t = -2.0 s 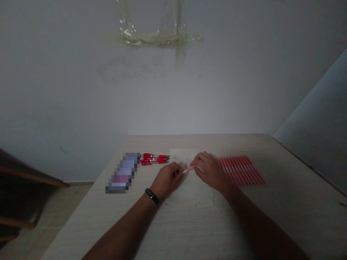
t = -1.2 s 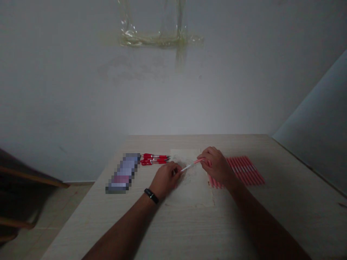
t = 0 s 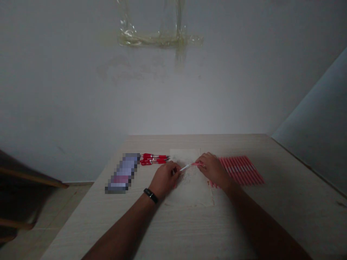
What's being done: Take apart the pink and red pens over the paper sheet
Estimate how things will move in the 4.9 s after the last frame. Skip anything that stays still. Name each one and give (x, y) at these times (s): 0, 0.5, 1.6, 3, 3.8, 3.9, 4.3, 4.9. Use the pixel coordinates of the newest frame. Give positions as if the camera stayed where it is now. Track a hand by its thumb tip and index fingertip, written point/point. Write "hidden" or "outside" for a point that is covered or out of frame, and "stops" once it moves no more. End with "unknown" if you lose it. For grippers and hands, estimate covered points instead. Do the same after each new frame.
white pen refill: (186, 167) (186, 167) (187, 169) (186, 169) (189, 172) (190, 172) (190, 176) (189, 177)
right hand: (198, 166)/(197, 165) (199, 166)/(196, 166) (195, 168)/(195, 167) (200, 168)/(201, 169) (198, 172)/(198, 173) (201, 172)/(200, 173) (201, 175)/(198, 176) (198, 172)/(199, 174)

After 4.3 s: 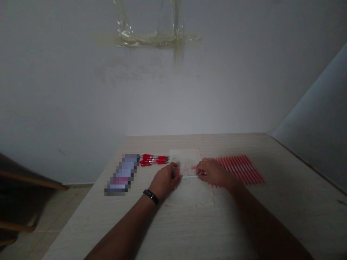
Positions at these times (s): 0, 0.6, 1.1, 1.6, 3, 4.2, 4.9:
left hand: (180, 176)/(178, 168) (182, 169)/(180, 170) (182, 171)/(178, 169) stops
right hand: (201, 175)/(199, 176) (198, 172)/(199, 174) (189, 182)/(189, 180) (189, 173)/(188, 168) (186, 176)/(188, 172) (194, 172)/(195, 172) (191, 172)/(193, 172)

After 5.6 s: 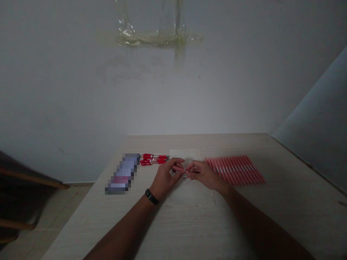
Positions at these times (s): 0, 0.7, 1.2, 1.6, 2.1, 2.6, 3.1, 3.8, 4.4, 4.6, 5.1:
left hand: (185, 171)/(185, 163) (183, 170)/(181, 170) (181, 167)/(180, 167) (182, 167)/(181, 164) (187, 166)/(185, 167) (179, 164)/(178, 164) (172, 158)/(168, 168) (169, 158)/(169, 160) (171, 161)/(173, 158) (172, 162)/(173, 158) (174, 164)/(175, 157)
right hand: (187, 176)/(187, 173) (189, 171)/(190, 171) (189, 173)/(190, 173) (193, 167)/(194, 170) (195, 165)/(195, 168) (201, 161)/(201, 165) (207, 156)/(214, 163) (210, 153)/(218, 161) (209, 155)/(214, 161) (209, 156)/(210, 159) (207, 158)/(207, 158)

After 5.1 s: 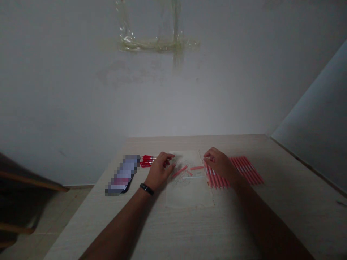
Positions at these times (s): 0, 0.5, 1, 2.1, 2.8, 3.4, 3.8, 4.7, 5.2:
left hand: (173, 165)/(175, 158) (181, 170)/(182, 168) (185, 173)/(187, 173) (184, 168)/(184, 170) (183, 169)/(183, 171) (186, 172)/(186, 170) (183, 170)/(181, 168) (184, 173)/(188, 170) (183, 170)/(183, 167)
right hand: (206, 159)/(206, 159) (200, 165)/(200, 167) (191, 173)/(191, 174) (193, 169)/(191, 169) (192, 170)/(191, 171) (188, 171)/(187, 171) (193, 168)/(192, 168) (192, 168)/(191, 167) (194, 167)/(190, 165)

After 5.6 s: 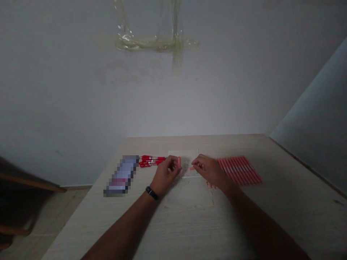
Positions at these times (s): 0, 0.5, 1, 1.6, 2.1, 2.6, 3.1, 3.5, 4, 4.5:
pink pen barrel: (179, 162) (178, 165) (179, 165) (181, 169) stops
white pen refill: (190, 177) (190, 177) (190, 177) (191, 176) (191, 177) (189, 176) (188, 169) (187, 169) (188, 170) (187, 173)
left hand: (181, 168)/(180, 166) (180, 169)/(180, 167) (180, 169)/(180, 162) (182, 172)/(181, 172) (183, 170)/(182, 170) (185, 177)/(186, 178) (182, 173)/(182, 174) stops
right hand: (195, 166)/(193, 167) (196, 166)/(195, 168) (200, 168)/(200, 170) (203, 177)/(201, 176) (202, 175)/(201, 175) (195, 174)/(194, 175) (200, 171)/(200, 171) (200, 171)/(200, 172) (198, 168)/(195, 165) (195, 171)/(189, 168)

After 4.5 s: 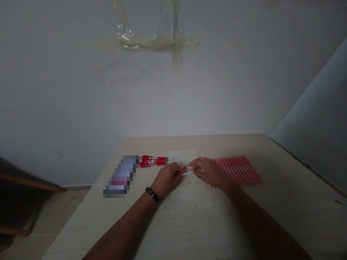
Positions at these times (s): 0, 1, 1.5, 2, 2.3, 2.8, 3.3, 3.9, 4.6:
pink pen cap: (195, 168) (197, 166) (197, 166) (199, 163) (198, 164) (189, 169) (187, 170) (192, 165) (200, 161)
white pen refill: (188, 173) (188, 171) (186, 170) (185, 169) (185, 169) hidden hidden (187, 161) (190, 161)
left hand: (181, 176)/(183, 176) (182, 175)/(181, 175) (181, 174)/(181, 175) (181, 172)/(180, 174) (180, 173)/(180, 174) (184, 172)/(184, 172) (187, 174)/(184, 157) (181, 171)/(179, 171) (177, 169)/(179, 167)
right hand: (195, 171)/(190, 168) (198, 168)/(196, 168) (199, 166)/(197, 167) (200, 164)/(198, 164) (200, 165)/(197, 165) (190, 172)/(189, 172) (186, 174)/(183, 173) (192, 167)/(191, 165) (200, 163)/(198, 162)

